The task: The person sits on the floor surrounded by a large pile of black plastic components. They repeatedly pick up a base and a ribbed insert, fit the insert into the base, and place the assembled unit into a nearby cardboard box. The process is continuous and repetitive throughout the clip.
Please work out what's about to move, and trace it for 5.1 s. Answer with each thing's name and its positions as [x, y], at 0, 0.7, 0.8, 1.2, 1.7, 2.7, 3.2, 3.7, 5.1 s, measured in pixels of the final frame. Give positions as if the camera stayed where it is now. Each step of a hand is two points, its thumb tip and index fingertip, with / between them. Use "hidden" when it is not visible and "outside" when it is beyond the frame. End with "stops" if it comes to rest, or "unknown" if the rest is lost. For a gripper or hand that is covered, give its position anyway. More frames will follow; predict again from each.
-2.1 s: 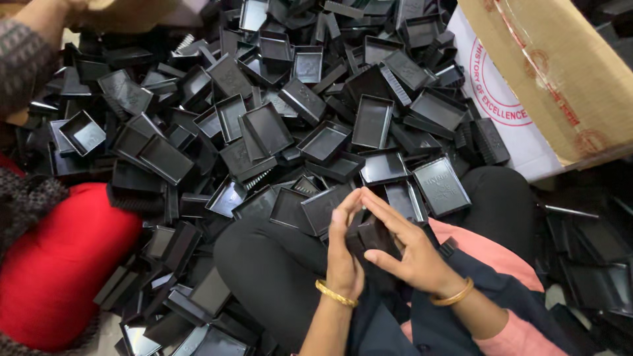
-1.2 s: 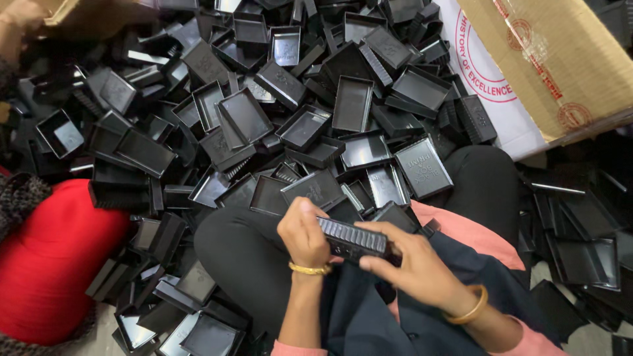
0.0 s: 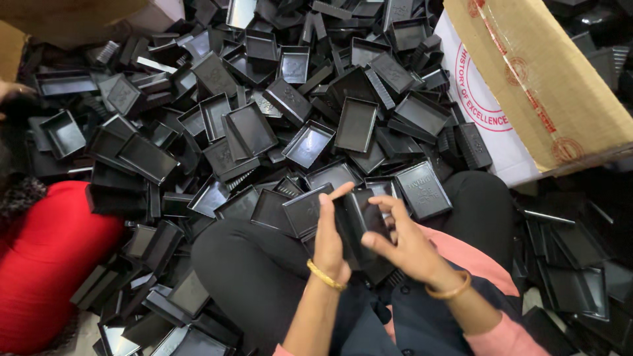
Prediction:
black plastic base tray: [350, 229] [355, 256] [352, 261] [349, 230] hidden hidden hidden hidden hidden
black ribbed plastic insert: [370, 225] [363, 253] [358, 255] [355, 218] hidden hidden hidden hidden hidden
black plastic base tray: hidden hidden hidden hidden hidden [336, 225] [348, 237] [503, 82] [631, 116]
black ribbed plastic insert: hidden hidden hidden hidden [288, 162] [324, 224] [346, 245] [505, 87] [630, 120]
black plastic base tray: [251, 130] [251, 130] [251, 130] [251, 130] [251, 130] [251, 130] [251, 130] [251, 130] [340, 232]
left hand: [318, 197]/[349, 185] [325, 206]/[351, 213] [317, 207]/[335, 221] [306, 191]/[317, 198] [290, 168]/[274, 152] [294, 201]/[318, 186] [323, 204]/[316, 219] [281, 171]/[264, 154] [315, 213]/[333, 195]
right hand: [364, 238]/[369, 197] [375, 267]/[360, 238] [375, 275]/[356, 249] [373, 236]/[377, 216] [393, 151]/[381, 134] [330, 259]/[342, 206] [359, 253]/[352, 240] [510, 146]/[492, 136] [352, 264]/[358, 232]

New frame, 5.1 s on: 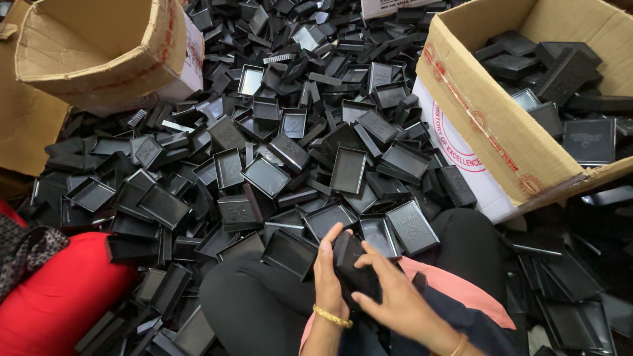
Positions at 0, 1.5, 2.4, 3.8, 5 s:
black plastic base tray: [346, 259] [348, 280] [516, 62] hidden hidden
black ribbed plastic insert: [358, 265] [350, 271] [521, 59] hidden hidden
black plastic base tray: hidden hidden hidden [340, 269] [336, 306]
black ribbed plastic insert: hidden hidden hidden [351, 267] [344, 304]
left hand: [323, 242]/[339, 226] [332, 257]/[318, 265] [294, 255]/[287, 243] [324, 285]/[334, 245] [328, 271]/[326, 268]
right hand: [360, 291]/[363, 258] [360, 291]/[363, 276] [467, 185]/[448, 182] [361, 262]/[352, 228] [347, 310]/[333, 281]

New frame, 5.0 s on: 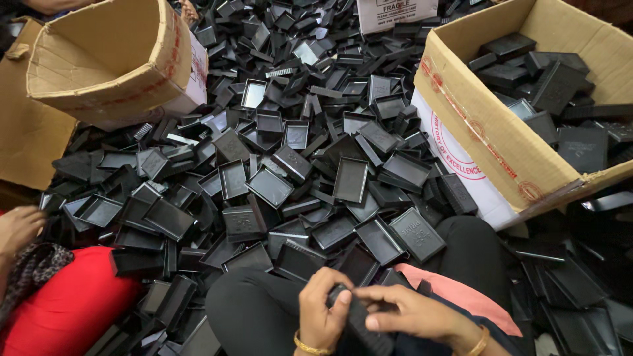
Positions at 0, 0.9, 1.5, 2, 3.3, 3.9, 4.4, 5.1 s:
black plastic base tray: [299, 262] [301, 260] [298, 250] [271, 235] [301, 250] [307, 263] [426, 117] hidden
black ribbed plastic insert: hidden hidden hidden hidden [317, 242] [311, 256] [431, 114] hidden
left hand: [347, 287]/[343, 284] [304, 264]/[295, 242] [298, 265]/[299, 255] [239, 254]/[240, 212] [277, 234]/[295, 223] [279, 237]/[290, 246] [268, 219]/[266, 217] [276, 232]/[273, 224]
right hand: [365, 326]/[349, 296] [439, 219]/[436, 203] [404, 257]/[410, 222] [356, 229]/[353, 213] [313, 262]/[327, 216] [317, 278]/[318, 256] [436, 158]/[423, 154] [308, 193]/[311, 179]

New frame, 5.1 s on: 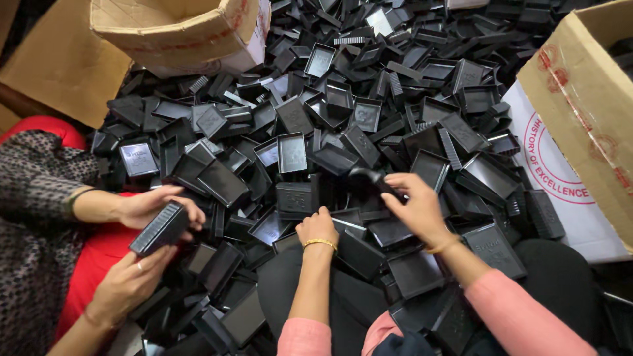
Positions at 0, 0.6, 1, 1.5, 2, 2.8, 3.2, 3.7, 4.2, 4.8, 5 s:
black plastic base tray: [374, 184] [414, 198] [366, 226] [363, 229] [360, 243] hidden hidden hidden hidden hidden hidden
black ribbed plastic insert: hidden [372, 218] [357, 222] [357, 228] [364, 236] hidden hidden hidden hidden hidden hidden
black plastic base tray: [334, 160] [334, 160] [334, 160] [334, 160] [334, 160] [418, 221] [488, 215] [483, 227] [474, 230] [374, 227] [372, 230]
black ribbed plastic insert: [295, 200] [295, 200] [295, 200] [295, 200] [295, 200] [295, 200] [295, 200] [323, 194] [340, 187] [358, 228] [364, 227]
left hand: [328, 224]/[325, 215] [358, 223]/[357, 204] [336, 193]/[348, 180] [339, 202]/[363, 188] [327, 205]/[337, 217] [398, 226]/[392, 197] [296, 189]/[279, 176] [319, 197]/[300, 180] [325, 189]/[322, 173] [331, 198]/[357, 188] [347, 202]/[371, 196]
right hand: [383, 195]/[388, 180] [416, 222]/[416, 194] [375, 252]/[373, 212] [360, 247]/[371, 213] [368, 260]/[377, 247] [435, 225]/[428, 208] [510, 206]/[479, 186] [508, 229]/[485, 200] [494, 238]/[478, 207] [381, 238]/[390, 199] [366, 244]/[377, 207]

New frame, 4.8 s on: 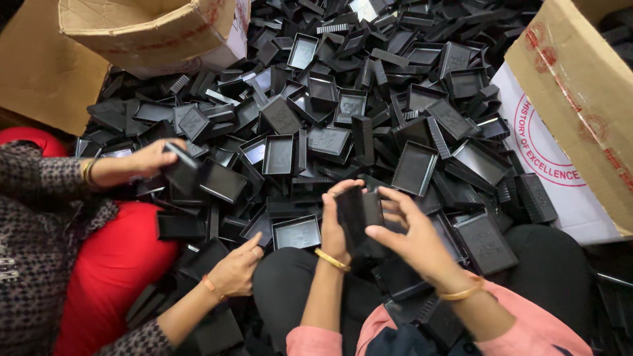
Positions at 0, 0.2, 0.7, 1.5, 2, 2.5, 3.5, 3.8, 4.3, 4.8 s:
black plastic base tray: [370, 220] [366, 221] [370, 234] hidden hidden hidden hidden hidden hidden hidden
black ribbed plastic insert: [352, 222] [356, 220] [366, 239] hidden hidden hidden hidden hidden hidden hidden
black plastic base tray: hidden hidden hidden [394, 212] [386, 244] [385, 218] [378, 224] [374, 243] [376, 249] hidden
black ribbed plastic insert: hidden hidden hidden [351, 209] [354, 227] [367, 229] [367, 226] [368, 242] [378, 238] hidden
left hand: [323, 195]/[349, 183] [339, 198]/[363, 190] [339, 196]/[340, 211] [332, 204]/[334, 187] [337, 201]/[343, 192] [341, 205]/[358, 199] [338, 207]/[363, 193] [346, 205]/[367, 209] [339, 205]/[359, 218] [368, 218]/[365, 210]
right hand: [375, 233]/[383, 192] [361, 239]/[371, 200] [383, 252]/[386, 246] [405, 198]/[403, 187] [388, 243]/[386, 217] [388, 239]/[391, 198] [377, 255]/[389, 217] [382, 261]/[376, 231] [408, 261]/[417, 243] [492, 164]/[498, 153]

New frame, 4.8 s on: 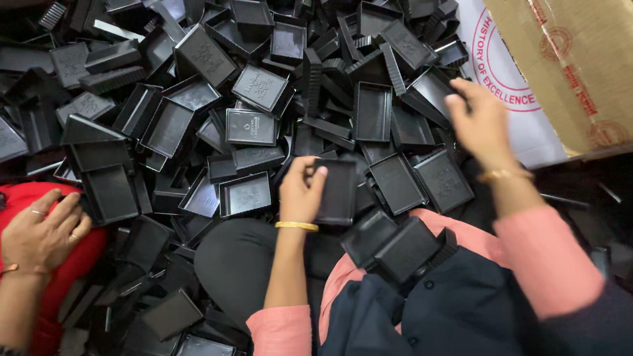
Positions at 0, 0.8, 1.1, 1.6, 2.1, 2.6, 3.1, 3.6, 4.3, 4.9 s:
black plastic base tray: [334, 191] [338, 195] [327, 179] [330, 198] [328, 198] [339, 205] hidden hidden hidden hidden
black ribbed plastic insert: [437, 96] [361, 173] [388, 153] [335, 193] [335, 194] [339, 193] hidden hidden hidden hidden
black plastic base tray: hidden hidden hidden hidden hidden hidden [337, 205] [286, 175] [322, 205] hidden
black ribbed plastic insert: hidden hidden hidden hidden hidden hidden [373, 195] [383, 156] [326, 197] hidden
left hand: [325, 171]/[321, 162] [329, 159]/[340, 145] [293, 152]/[325, 141] [292, 158]/[327, 158] [291, 161]/[329, 156] [294, 161]/[311, 171] [337, 204]/[333, 186] [256, 163]/[279, 133] [285, 153]/[312, 168] [253, 162]/[251, 148]
right hand: [449, 99]/[455, 86] [366, 187]/[371, 145] [370, 185]/[397, 128] [338, 211]/[337, 172] [331, 215]/[338, 177] [360, 212]/[367, 189] [389, 210]/[377, 167] [377, 198]/[395, 144] [346, 226]/[340, 200] [515, 87]/[495, 86]

